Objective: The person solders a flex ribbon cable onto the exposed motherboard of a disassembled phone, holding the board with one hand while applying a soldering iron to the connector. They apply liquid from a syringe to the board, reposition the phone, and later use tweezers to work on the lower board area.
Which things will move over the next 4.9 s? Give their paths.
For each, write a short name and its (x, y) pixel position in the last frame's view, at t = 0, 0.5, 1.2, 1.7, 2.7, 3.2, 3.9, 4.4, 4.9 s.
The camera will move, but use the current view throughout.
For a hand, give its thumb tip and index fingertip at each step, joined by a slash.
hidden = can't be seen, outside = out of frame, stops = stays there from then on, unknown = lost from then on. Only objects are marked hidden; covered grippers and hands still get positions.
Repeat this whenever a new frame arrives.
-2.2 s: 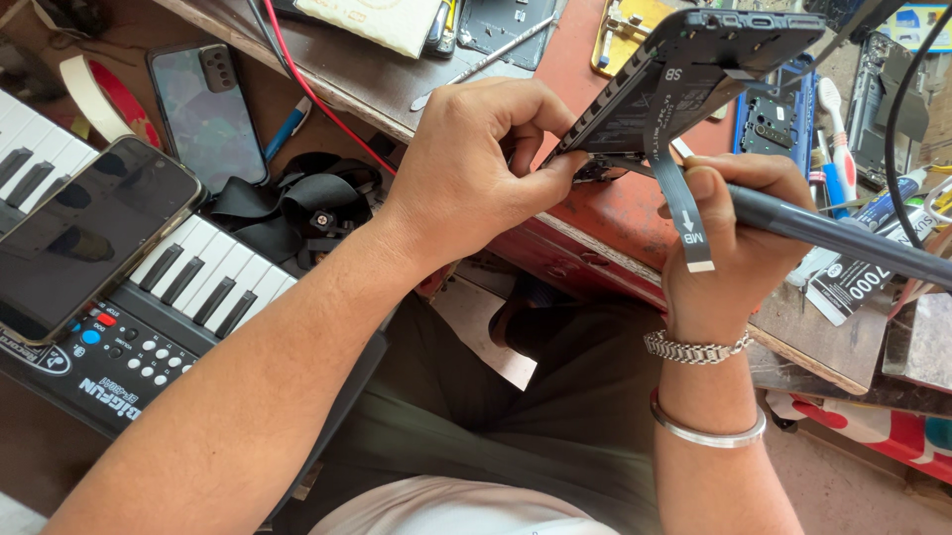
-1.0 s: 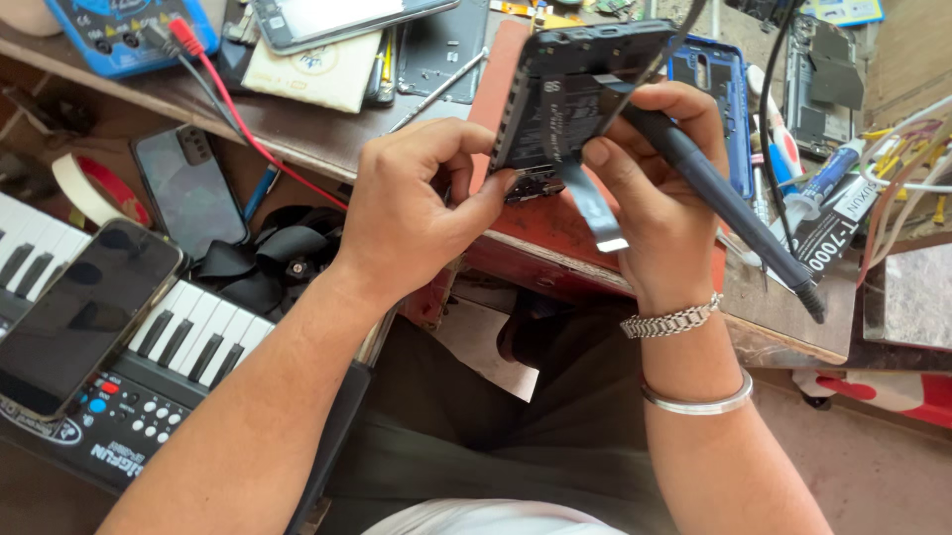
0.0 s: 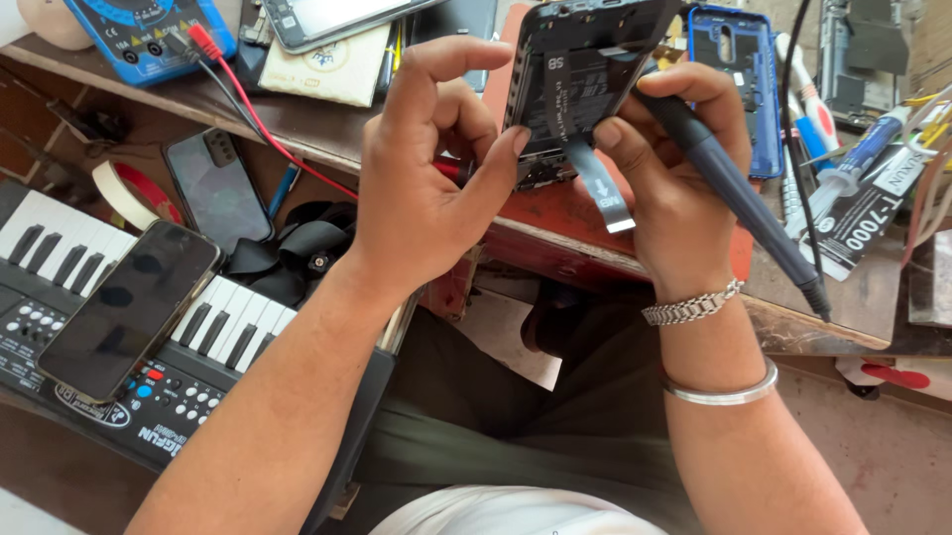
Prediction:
disassembled phone with flex cable: (577, 86) (589, 79) (556, 97) (558, 108) (584, 132) stops
dark grey soldering iron: (729, 181) (728, 179) (701, 183) outside outside outside outside outside outside
small red wire spool: (451, 171) (461, 174) hidden hidden hidden hidden (516, 170) (507, 167) (507, 167)
left hand: (517, 134)/(489, 71) (520, 142)/(478, 47) (560, 105)/(547, 79) (580, 55)/(567, 96) (651, 92)/(571, 101) (629, 124)/(583, 73) (641, 18)/(570, 68) outside/(503, 28) outside
right hand: (602, 124)/(646, 94) (595, 129)/(645, 92) (649, 114)/(682, 59) outside outside outside outside outside outside

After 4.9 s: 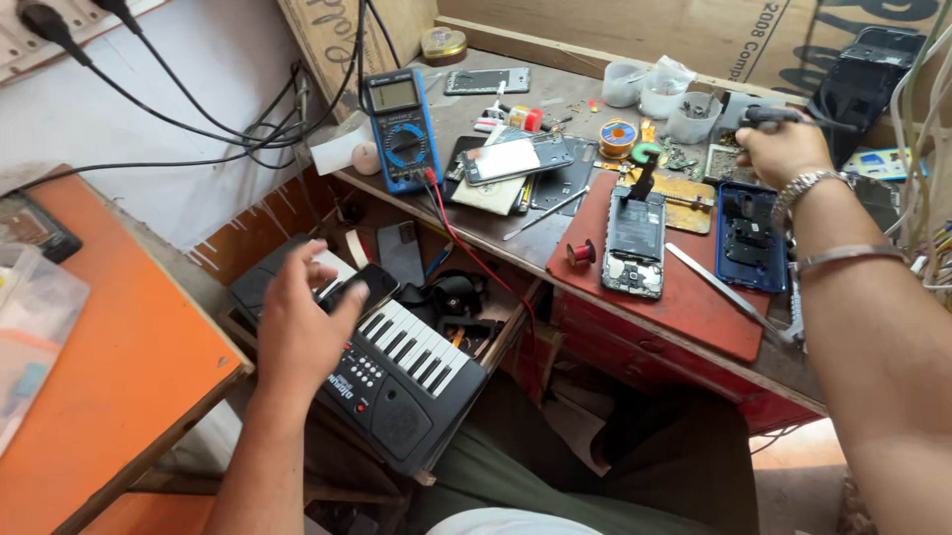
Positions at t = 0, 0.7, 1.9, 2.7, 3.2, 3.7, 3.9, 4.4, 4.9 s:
left hand: (360, 287)/(322, 246) (363, 330)/(332, 277) outside/(650, 531) (766, 394)/(766, 386) (765, 370)/(765, 354) (761, 370)/(772, 353) (765, 374)/(776, 358) (770, 369)/(779, 355) (759, 362)/(763, 339)
right hand: (720, 121)/(730, 114) (735, 483)/(721, 446) outside (833, 477)/(827, 450) (835, 266)/(837, 262) (833, 271)/(846, 270) (829, 273)/(845, 271) (828, 238)/(853, 243) (848, 229)/(847, 223)

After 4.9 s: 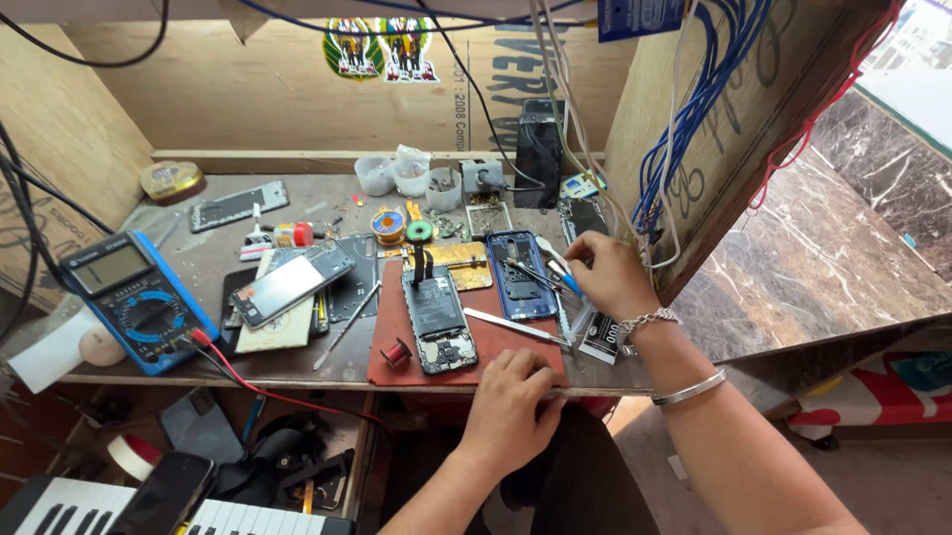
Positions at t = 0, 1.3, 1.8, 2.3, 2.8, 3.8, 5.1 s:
metal tweezers with taped blade tip: (553, 265) (541, 318) (494, 290) (478, 300) (466, 296) (458, 295) (453, 299)
left hand: (558, 402)/(552, 383) (405, 323)/(396, 304) (411, 314)/(408, 302) (409, 313)/(405, 306) (410, 323)/(404, 311) stops
right hand: (571, 262)/(569, 257) (547, 312)/(523, 288) (474, 294)/(463, 291) (452, 308)/(450, 300) (449, 306)/(448, 294) (440, 302)/(449, 296) (434, 310)/(441, 297)

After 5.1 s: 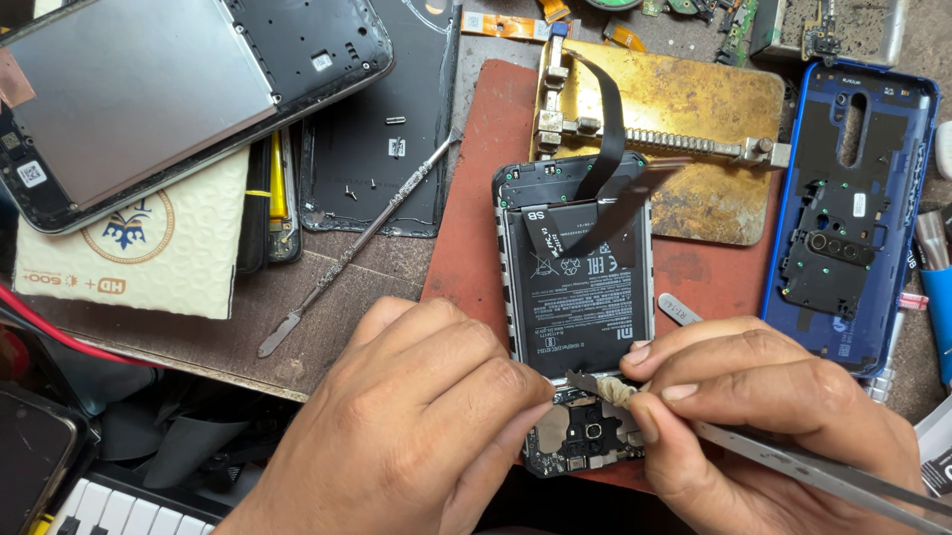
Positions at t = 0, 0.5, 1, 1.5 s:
left hand: (538, 423)/(534, 393) (534, 415)/(545, 377) (524, 414)/(552, 371) (524, 397)/(548, 352)
right hand: (640, 399)/(690, 387) (632, 401)/(676, 393) (636, 404)/(674, 399) (665, 395)/(709, 397)

